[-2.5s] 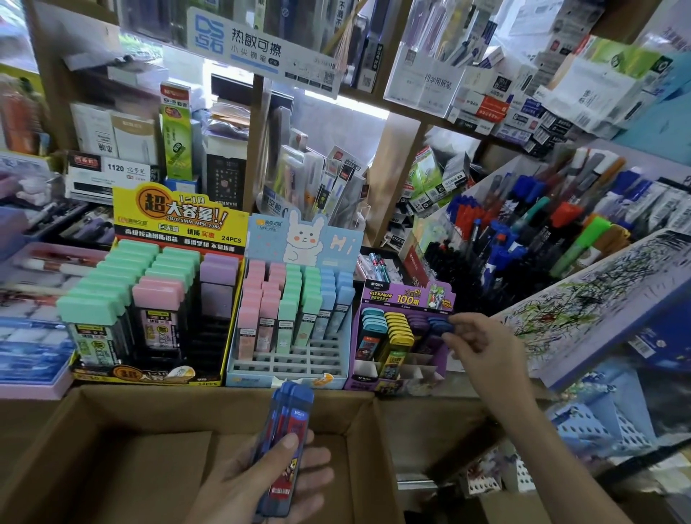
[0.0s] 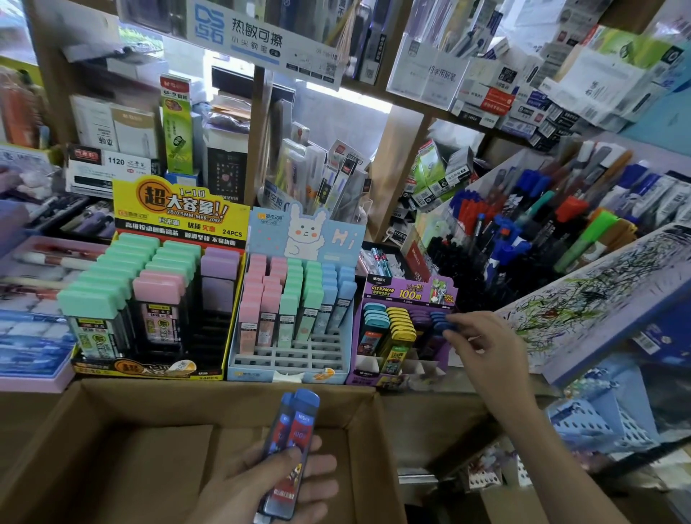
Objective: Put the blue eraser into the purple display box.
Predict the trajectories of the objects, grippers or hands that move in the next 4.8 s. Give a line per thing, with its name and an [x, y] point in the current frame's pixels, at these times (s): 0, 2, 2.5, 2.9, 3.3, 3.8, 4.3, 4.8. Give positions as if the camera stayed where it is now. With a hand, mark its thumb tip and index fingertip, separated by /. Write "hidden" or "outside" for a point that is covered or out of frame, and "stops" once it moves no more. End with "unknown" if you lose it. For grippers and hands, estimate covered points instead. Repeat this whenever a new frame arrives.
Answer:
blue-capped slim eraser case: [276, 443] hidden hidden hidden [378, 413] [474, 334] [456, 332] [450, 341]
blue-capped slim eraser case: [293, 454] [461, 333] [440, 342] [445, 350] [445, 350] hidden hidden hidden
right hand: [447, 334]/[445, 319] [480, 337]/[483, 322] [447, 343]/[449, 327] [463, 354]/[461, 346] [454, 387]/[455, 381] [457, 383]/[455, 381] stops

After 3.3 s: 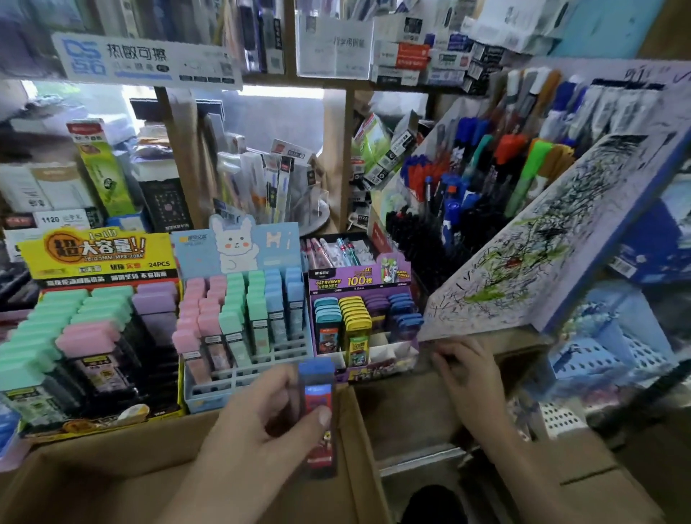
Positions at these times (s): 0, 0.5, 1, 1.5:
blue-capped slim eraser case: [317, 416] [416, 307] [409, 306] [409, 317]
left hand: [334, 408]/[321, 401] [426, 309]/[413, 309] [416, 301]/[399, 300] [416, 331]/[392, 296]

